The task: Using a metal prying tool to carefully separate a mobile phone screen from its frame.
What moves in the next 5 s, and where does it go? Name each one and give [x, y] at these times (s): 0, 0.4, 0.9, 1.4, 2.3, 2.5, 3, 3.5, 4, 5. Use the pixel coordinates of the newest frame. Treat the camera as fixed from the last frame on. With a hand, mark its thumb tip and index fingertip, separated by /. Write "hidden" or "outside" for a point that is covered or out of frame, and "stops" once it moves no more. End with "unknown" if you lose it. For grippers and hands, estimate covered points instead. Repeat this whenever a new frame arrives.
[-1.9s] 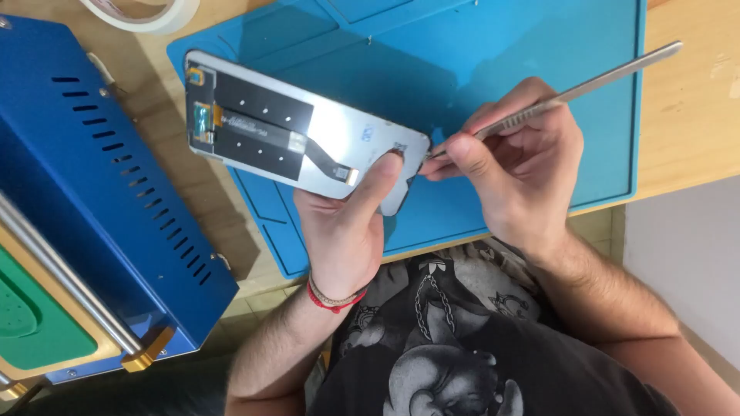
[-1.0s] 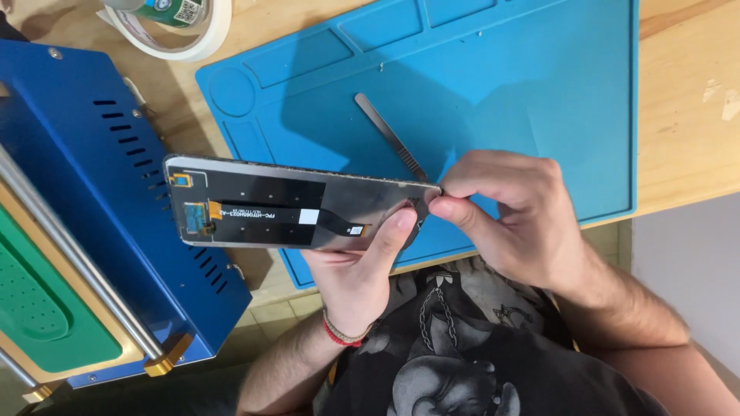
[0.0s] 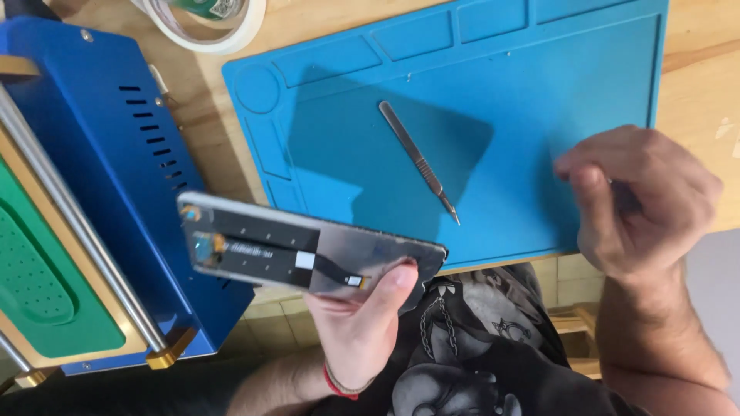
phone screen assembly: [310, 252] [325, 218] [321, 222] [337, 271] [299, 225] [301, 224] [303, 239] [309, 246] [284, 248] [324, 201]
metal scalpel prying tool: [420, 162] [420, 162] [420, 162] [420, 162] [420, 162] [420, 162] [420, 162] [420, 162] [420, 162] [530, 127]
left hand: [411, 267]/[393, 251] [421, 238]/[402, 217] [420, 237]/[411, 228] [431, 242]/[426, 232] [396, 249]/[385, 232] [397, 249]/[381, 221] [399, 256]/[386, 238] [406, 257]/[409, 246] [384, 255]/[370, 239] [384, 268]/[308, 180]
right hand: [585, 167]/[569, 167] [512, 144]/[502, 131] [448, 229]/[452, 228] [452, 215]/[457, 227] [536, 138]/[519, 132] [486, 176]/[474, 157] [427, 244]/[427, 245] [419, 272]/[424, 236] [530, 138]/[506, 108] [499, 165]/[500, 161]

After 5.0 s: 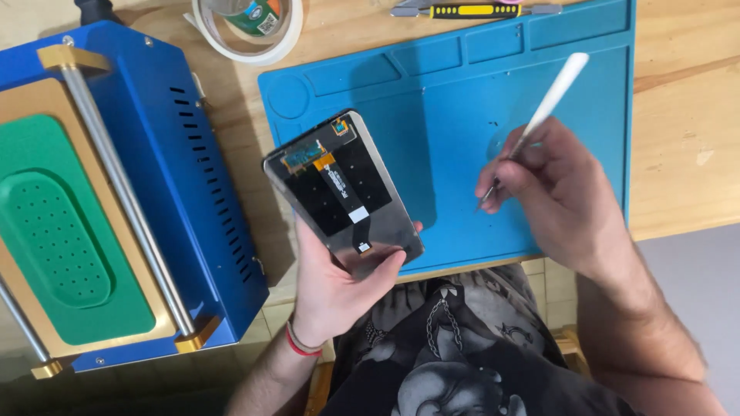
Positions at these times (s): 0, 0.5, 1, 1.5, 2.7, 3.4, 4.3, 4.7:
phone screen assembly: [347, 196] [395, 221] [408, 221] [409, 226] [415, 228] [415, 230] [408, 193] [412, 191]
metal scalpel prying tool: [530, 131] [558, 139] [555, 132] [566, 134] [582, 127] [576, 124] [533, 36] [543, 39]
left hand: [401, 258]/[333, 177] [416, 193]/[426, 178] [431, 189]/[422, 167] [435, 193]/[426, 175] [442, 192]/[433, 164] [444, 194]/[436, 168] [438, 137]/[416, 114] [441, 140]/[411, 161]
right hand: [503, 165]/[504, 161] [511, 169]/[516, 159] [485, 168]/[492, 157] [487, 159]/[497, 155] [489, 155]/[505, 150] [489, 157]/[502, 153] [461, 103]/[475, 90] [470, 119]/[481, 104]

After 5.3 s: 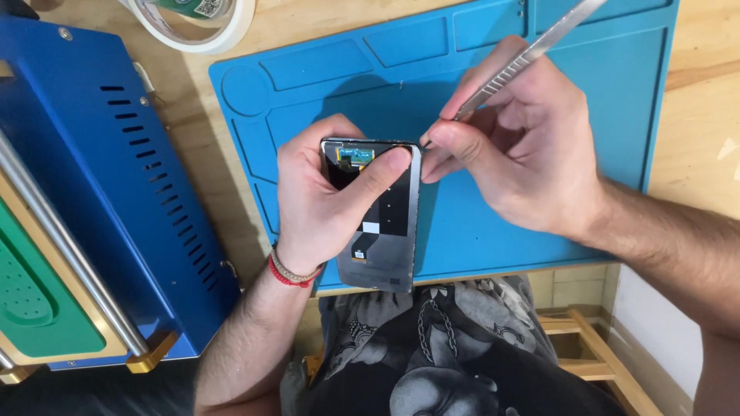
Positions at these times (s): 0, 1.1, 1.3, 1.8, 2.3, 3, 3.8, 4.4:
metal scalpel prying tool: [526, 58] [516, 57] [509, 56] [517, 56] [509, 57] [509, 58] [504, 58] [511, 60]
left hand: [405, 152]/[363, 174] [395, 139]/[354, 166] [393, 137]/[356, 167] [391, 135]/[355, 162] [393, 134]/[359, 160] [394, 133]/[355, 161] [393, 134]/[359, 158] [390, 134]/[354, 161]
right hand: [435, 130]/[450, 114] [424, 116]/[450, 105] [421, 120]/[449, 104] [431, 111]/[459, 91] [423, 114]/[451, 96] [428, 113]/[456, 90] [422, 111]/[450, 93] [428, 116]/[456, 90]

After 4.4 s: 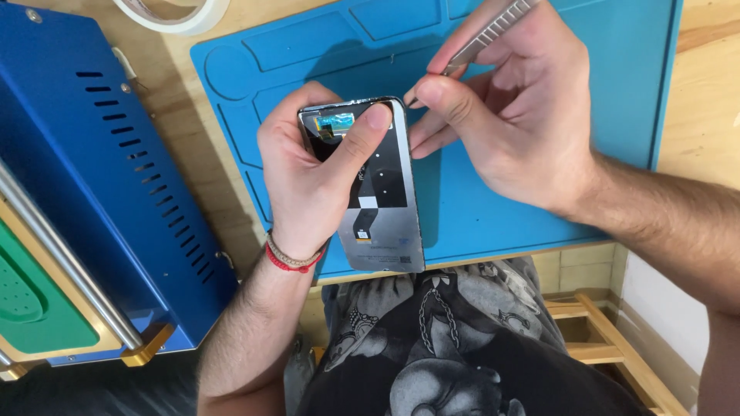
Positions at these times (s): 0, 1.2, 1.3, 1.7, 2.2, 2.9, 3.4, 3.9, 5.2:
metal scalpel prying tool: [509, 17] [497, 28] [504, 20] [503, 18] [501, 17] [502, 21] [500, 22] [490, 29] [478, 37]
right hand: [421, 85]/[450, 56] [413, 100]/[436, 84] [420, 89]/[446, 68] [425, 77]/[448, 60] [430, 78]/[462, 55] [424, 79]/[446, 66] [431, 81]/[474, 55] [420, 95]/[442, 78] [410, 110]/[428, 106]

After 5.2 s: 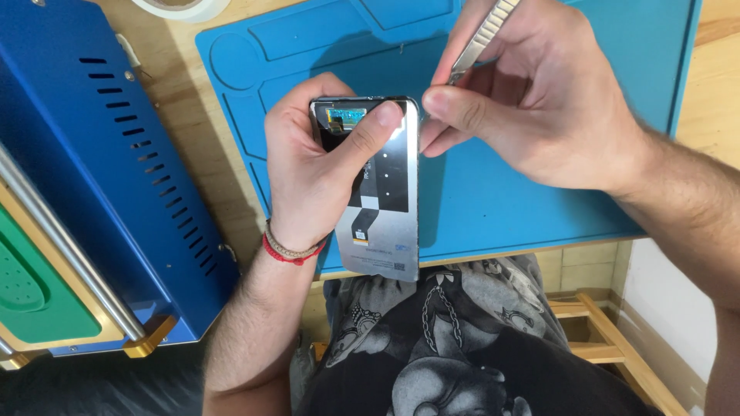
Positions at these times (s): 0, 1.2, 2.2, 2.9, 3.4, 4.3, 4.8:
phone screen assembly: [370, 191] [370, 183] [372, 202] [378, 203] [381, 198] [378, 191] [378, 191]
metal scalpel prying tool: [494, 23] [519, 14] [537, 16] [515, 33] [490, 34] [479, 46] [494, 33]
left hand: [396, 106]/[354, 136] [393, 107]/[347, 135] [393, 133]/[349, 150] [410, 137]/[368, 154] [420, 129]/[375, 152] [409, 112]/[360, 140] [409, 115]/[363, 140]
right hand: [421, 99]/[439, 95] [446, 60]/[459, 57] [460, 104]/[461, 78] [435, 108]/[458, 100] [434, 114]/[451, 113] [426, 104]/[443, 109] [445, 66]/[460, 75]

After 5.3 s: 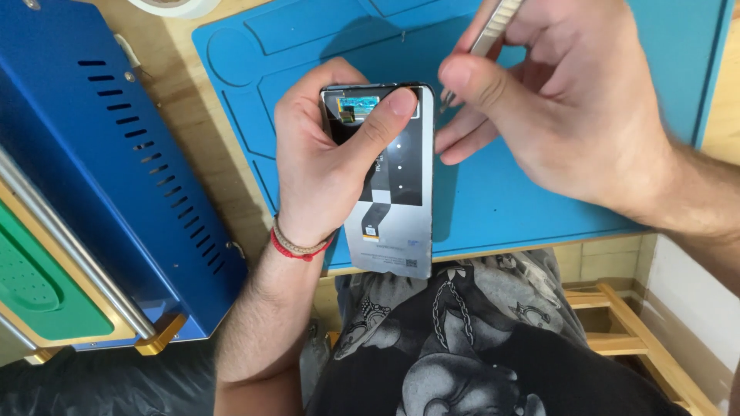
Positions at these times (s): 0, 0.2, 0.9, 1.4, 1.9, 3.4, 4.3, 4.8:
metal scalpel prying tool: [504, 14] [511, 11] [514, 8] [505, 29] [498, 36] [460, 112] [469, 110] [468, 100]
left hand: [409, 95]/[364, 125] [408, 94]/[366, 123] [405, 92]/[362, 118] [398, 89]/[360, 121] [390, 83]/[356, 119] [415, 112]/[364, 124] [412, 115]/[364, 126] [422, 107]/[373, 116]
right hand: [441, 63]/[465, 71] [450, 49]/[471, 65] [448, 50]/[467, 70] [440, 90]/[462, 83] [438, 99]/[459, 89] [431, 129]/[450, 137] [442, 142]/[484, 157] [456, 122]/[503, 138]

